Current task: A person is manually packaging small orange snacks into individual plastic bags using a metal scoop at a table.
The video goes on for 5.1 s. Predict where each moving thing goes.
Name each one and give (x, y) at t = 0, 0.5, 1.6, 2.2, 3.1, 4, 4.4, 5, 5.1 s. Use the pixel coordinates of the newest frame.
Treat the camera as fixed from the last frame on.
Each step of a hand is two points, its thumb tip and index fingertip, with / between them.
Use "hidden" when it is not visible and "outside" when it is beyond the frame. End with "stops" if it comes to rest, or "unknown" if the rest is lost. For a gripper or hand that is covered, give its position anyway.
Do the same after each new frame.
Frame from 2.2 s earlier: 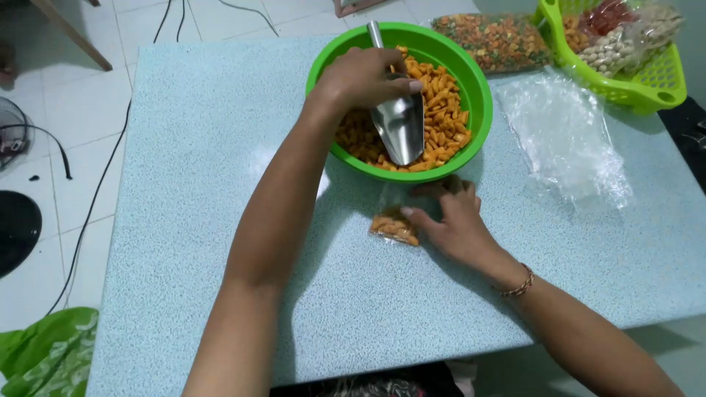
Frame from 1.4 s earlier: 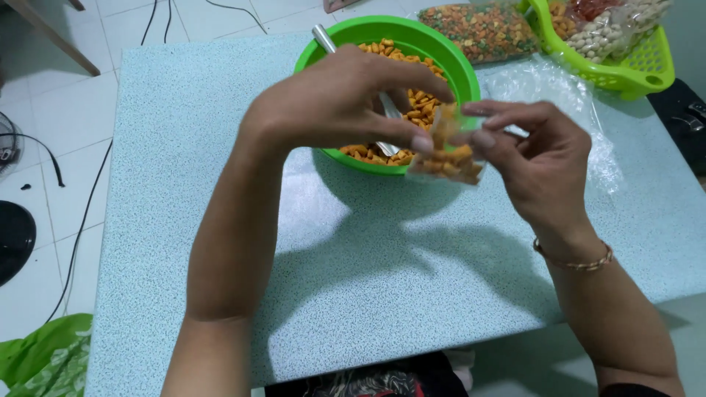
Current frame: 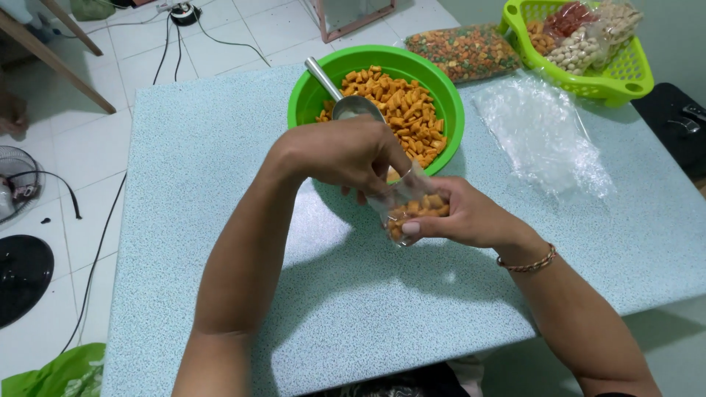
metal scoop: (356, 111) (356, 111) (388, 126) (350, 108) (357, 113) (363, 100) (382, 121) (382, 118) (379, 113)
small plastic bag of orange snacks: (416, 213) (418, 208) (425, 218) (378, 225) (376, 236) (400, 211) (402, 209) (401, 206) (404, 202)
left hand: (392, 205)/(422, 195) (374, 91)/(379, 90) (392, 116)/(390, 94) (351, 72)/(348, 80) (362, 89)/(346, 85) (354, 68)/(338, 87) (382, 92)/(350, 110) (377, 84)/(358, 81) (375, 80)/(364, 67)
right hand: (403, 234)/(386, 205) (418, 233)/(381, 198) (424, 221)/(387, 207) (388, 225)/(354, 208) (375, 238)/(345, 217) (391, 234)/(374, 199) (390, 230)/(376, 197) (397, 215)/(378, 194) (402, 210)/(378, 189)

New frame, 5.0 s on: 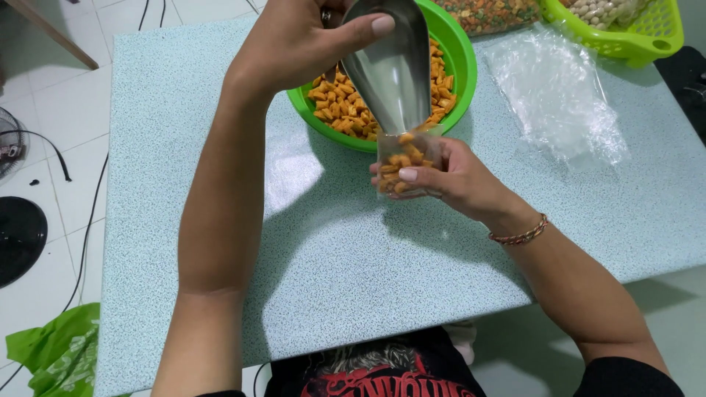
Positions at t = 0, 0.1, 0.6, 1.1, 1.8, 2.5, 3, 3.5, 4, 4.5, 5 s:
metal scoop: (390, 62) (388, 56) (373, 70) (366, 68) stops
small plastic bag of orange snacks: (406, 167) (409, 163) (442, 138) (462, 116) (510, 68) (517, 73) (491, 122) (477, 149) (434, 217) (416, 208) (414, 204)
left hand: (386, 22)/(363, 19) (383, 17)/(371, 3) (370, 60)/(359, 48) (464, 111)/(458, 83) (481, 112)/(462, 118) (489, 115)/(471, 105) (466, 147)/(457, 151) (486, 155)/(472, 151) (440, 221)/(447, 209) (422, 207)/(431, 196) (418, 198)/(425, 189)
right hand: (402, 176)/(381, 154) (407, 171)/(381, 148) (458, 118)/(429, 104) (452, 122)/(448, 73) (516, 83)/(509, 66) (525, 81)/(515, 68) (558, 74)/(566, 64) (600, 52)/(625, 48) (457, 145)/(466, 102) (446, 138)/(463, 121) (467, 117)/(494, 95)

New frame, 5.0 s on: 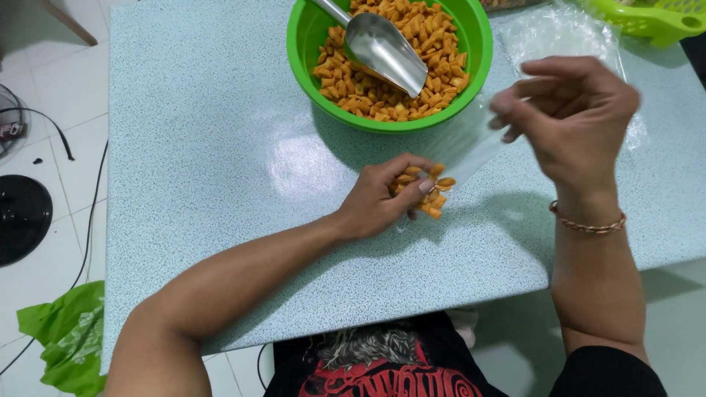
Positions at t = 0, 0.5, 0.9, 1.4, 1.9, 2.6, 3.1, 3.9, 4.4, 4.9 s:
small plastic bag of orange snacks: (426, 190) (428, 201) (428, 199) (427, 196) (424, 192) (423, 192) (423, 204) stops
right hand: (487, 99)/(517, 75) (540, 69)/(561, 74) (561, 60)/(582, 57) (532, 77)/(553, 59) (612, 50)/(609, 39) (490, 103)/(506, 65) (596, 57)/(588, 48) (495, 112)/(506, 68) (508, 93)/(540, 89) (589, 67)/(557, 51)

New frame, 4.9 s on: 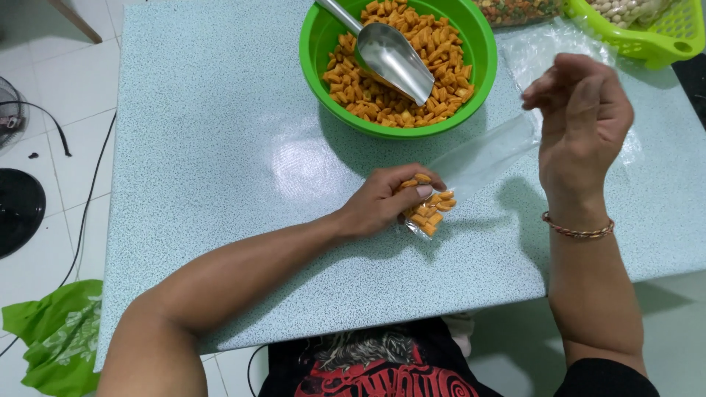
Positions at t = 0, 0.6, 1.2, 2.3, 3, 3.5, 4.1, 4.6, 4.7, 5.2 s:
small plastic bag of orange snacks: (429, 205) (429, 194) (430, 207) (431, 219) (430, 221) (423, 177) (429, 153) (425, 162) stops
left hand: (430, 189)/(444, 189) (422, 177)/(441, 174) (427, 179)/(424, 206) (435, 193)/(420, 216) (436, 195)/(423, 220) (402, 153)/(426, 151) (422, 163)/(417, 136) (412, 163)/(408, 152) (414, 158)/(415, 141) (392, 151)/(408, 137)
right hand: (590, 80)/(559, 64) (499, 108)/(521, 78) (541, 89)/(565, 76) (503, 125)/(521, 100) (568, 85)/(566, 85) (422, 183)/(419, 137) (430, 171)/(438, 117) (429, 167)/(429, 136) (432, 165)/(431, 138) (445, 154)/(443, 138)

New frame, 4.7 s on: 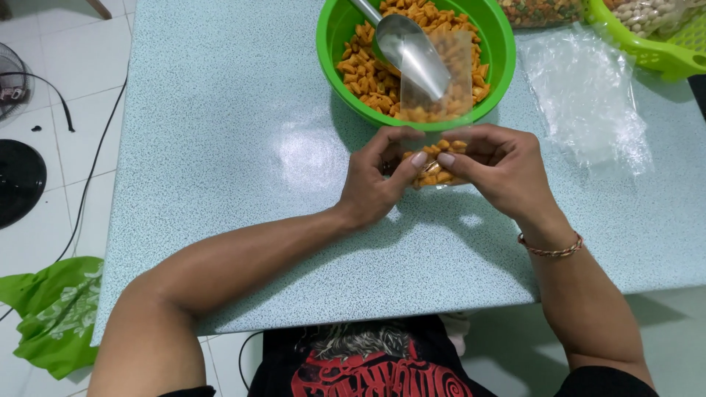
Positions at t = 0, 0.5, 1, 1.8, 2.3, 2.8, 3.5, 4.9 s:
small plastic bag of orange snacks: (438, 162) (433, 161) (437, 164) (446, 162) (461, 178) (444, 174) (451, 175) (442, 163)
left hand: (424, 154)/(426, 137) (401, 146)/(418, 132) (397, 148)/(424, 146) (426, 170)/(431, 142) (448, 183)/(451, 166) (419, 175)/(427, 153) (424, 178)/(432, 162) (416, 176)/(434, 159)
right hand: (441, 163)/(441, 135) (454, 153)/(453, 136) (460, 162)/(449, 148) (453, 189)/(443, 158) (473, 202)/(455, 165) (466, 180)/(444, 152) (456, 188)/(449, 168) (456, 181)/(450, 159)

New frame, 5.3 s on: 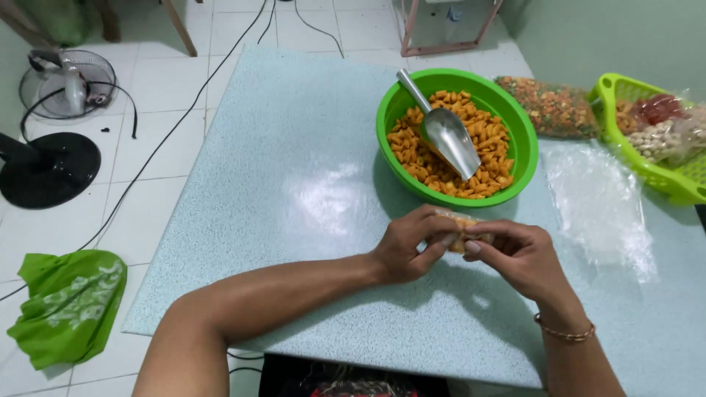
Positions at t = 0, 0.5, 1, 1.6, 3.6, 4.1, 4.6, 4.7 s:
small plastic bag of orange snacks: (462, 232) (461, 236) (404, 201) (301, 60) (297, 90) stops
empty clear plastic bag: hidden hidden hidden hidden (630, 129) (570, 173) hidden hidden
left hand: (449, 237)/(462, 228) (449, 238)/(466, 231) (388, 205)/(384, 158) (279, 72)/(288, 75) (507, 230)/(521, 199) (332, 33)/(321, 41) (216, 113)/(203, 131) (219, 115)/(205, 133)
right hand: (466, 249)/(464, 229) (466, 255)/(465, 232) (443, 264)/(471, 199) (411, 289)/(401, 269) (594, 215)/(644, 141) (599, 180)/(600, 162) unknown

